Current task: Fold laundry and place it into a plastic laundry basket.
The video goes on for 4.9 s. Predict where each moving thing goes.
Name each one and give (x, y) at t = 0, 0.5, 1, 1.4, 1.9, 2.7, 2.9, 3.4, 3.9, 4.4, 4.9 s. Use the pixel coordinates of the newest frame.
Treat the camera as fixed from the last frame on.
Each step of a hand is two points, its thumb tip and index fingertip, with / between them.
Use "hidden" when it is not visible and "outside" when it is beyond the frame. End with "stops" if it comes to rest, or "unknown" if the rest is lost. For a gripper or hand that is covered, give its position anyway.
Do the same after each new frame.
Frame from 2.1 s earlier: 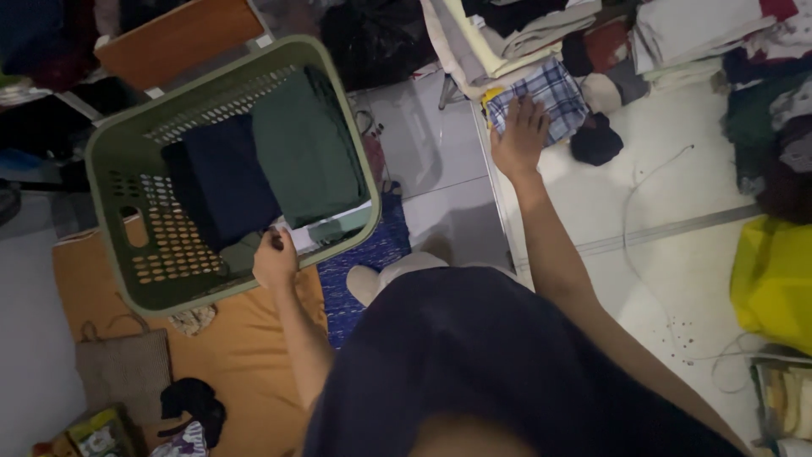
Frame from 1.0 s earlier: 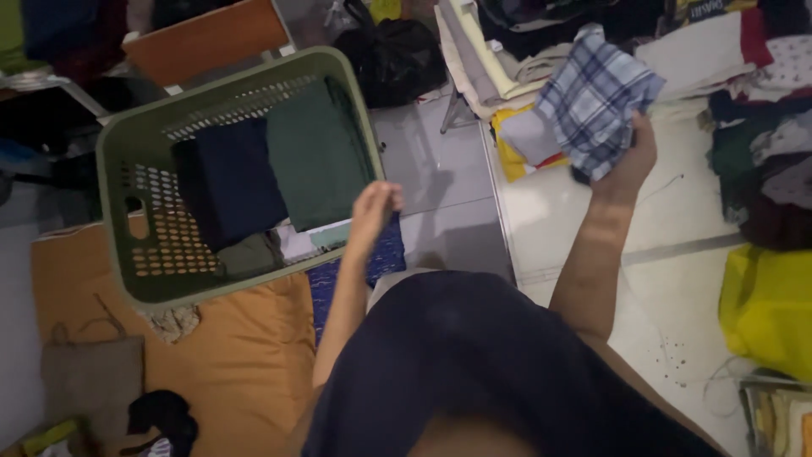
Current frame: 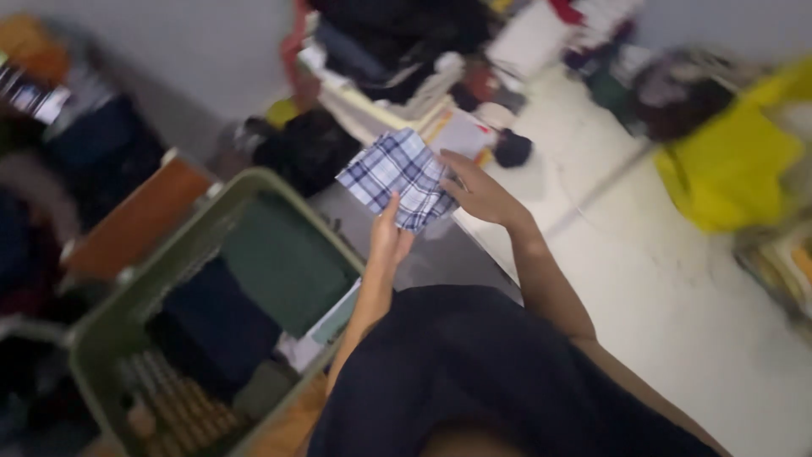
blue plaid folded cloth: (397, 178) (550, 226) outside outside outside outside outside outside (622, 410) (550, 368) (534, 299)
left hand: (398, 193)/(415, 187) (515, 250)/(524, 239) (607, 389)/(618, 394) (572, 396)/(586, 400) (621, 366)/(619, 374) (556, 315)/(559, 319) (545, 318)/(551, 323) (542, 348)/(546, 354) (565, 376)/(571, 363) (500, 365)/(489, 344) (503, 311)/(481, 282)
right hand: (441, 185)/(436, 157) (586, 216)/(589, 220) outside outside outside outside outside outside (648, 378)/(625, 366) (592, 284)/(558, 304) (588, 257)/(551, 256)

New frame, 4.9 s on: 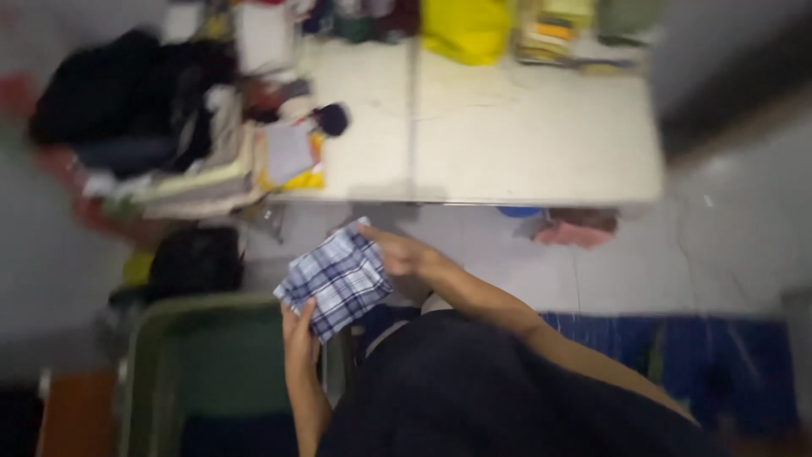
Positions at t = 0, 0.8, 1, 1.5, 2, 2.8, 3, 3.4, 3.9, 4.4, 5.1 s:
blue plaid folded cloth: (335, 278) (314, 229) (296, 244) (196, 395) (244, 371) (277, 350) (245, 381) (228, 378) (253, 365) (212, 412) hidden
green plastic laundry basket: (228, 381) (182, 336) (196, 320) (214, 284) (211, 288) (222, 282) (221, 280) (220, 270) (229, 261) (227, 258) (224, 246)
left hand: (312, 299)/(297, 278) outside outside outside outside outside outside outside outside outside outside
right hand: (355, 228)/(332, 237) (328, 218)/(326, 198) (306, 232)/(309, 206) (193, 381)/(190, 367) (257, 350)/(255, 344) (279, 326)/(284, 322) (253, 352)/(241, 352) (248, 392)/(227, 415) (272, 374)/(246, 403) (228, 398)/(228, 390) (267, 364)/(257, 355)

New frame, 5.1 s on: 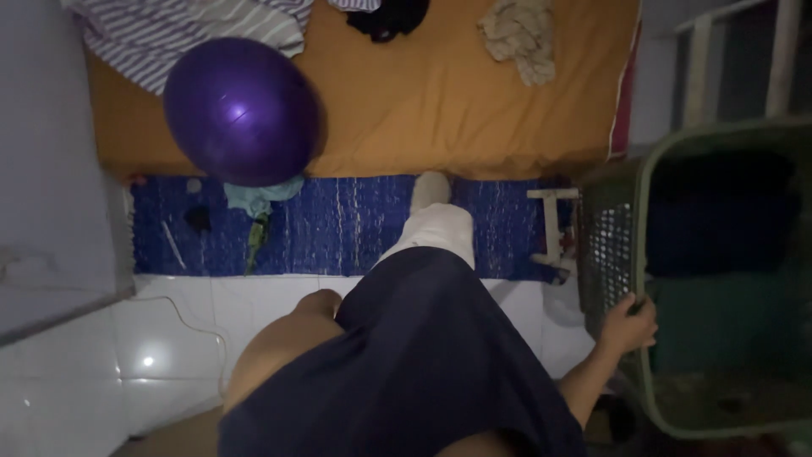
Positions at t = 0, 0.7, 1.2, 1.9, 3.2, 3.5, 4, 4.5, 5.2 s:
green plastic laundry basket: (723, 279) (638, 279) stops
yellow striped cloth: (519, 38) (519, 38) (519, 38) (503, 72) (446, 148) (455, 129) (451, 162) (541, 140) (594, 253)
left hand: (378, 263)/(378, 270) (377, 232)/(385, 249) (384, 225)/(379, 231) (384, 208)/(369, 202) (374, 204)/(368, 201) (380, 187)/(377, 189) (426, 148)/(435, 120) (433, 110)/(449, 105) (512, 30)/(539, 34)
right hand: (631, 292)/(647, 292) (495, 184)/(504, 173) (452, 208)/(453, 209) (427, 146)/(432, 147) (453, 131)/(458, 131) (461, 115)/(464, 123) (476, 98)/(468, 109) (621, 197)/(607, 179) outside

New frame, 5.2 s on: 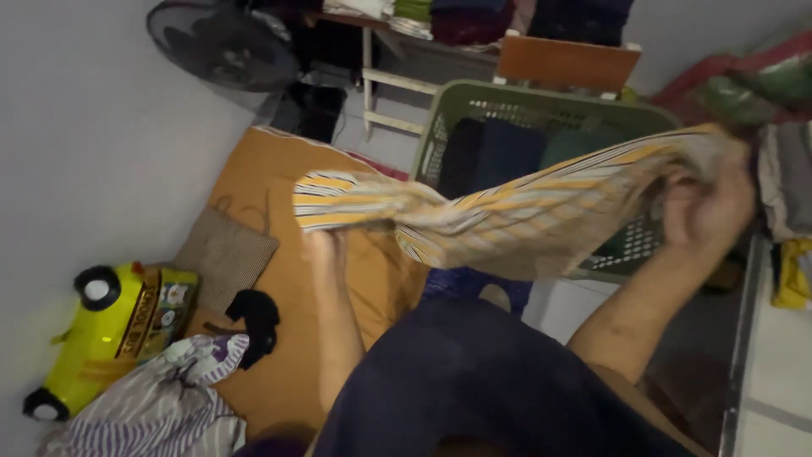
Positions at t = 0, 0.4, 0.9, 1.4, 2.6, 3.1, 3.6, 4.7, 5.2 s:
yellow striped cloth: (520, 216) (626, 164) (750, 60) (699, 6) (602, 98) (605, 97) (607, 95) (603, 86) (603, 84)
left hand: (310, 204)/(324, 190) (392, 99)/(405, 85) outside outside (438, 101)/(431, 112) (455, 97)/(441, 102) (465, 107)/(454, 101) (466, 106)/(460, 120) (469, 105)/(463, 123)
right hand: (729, 156)/(711, 151) outside outside unknown

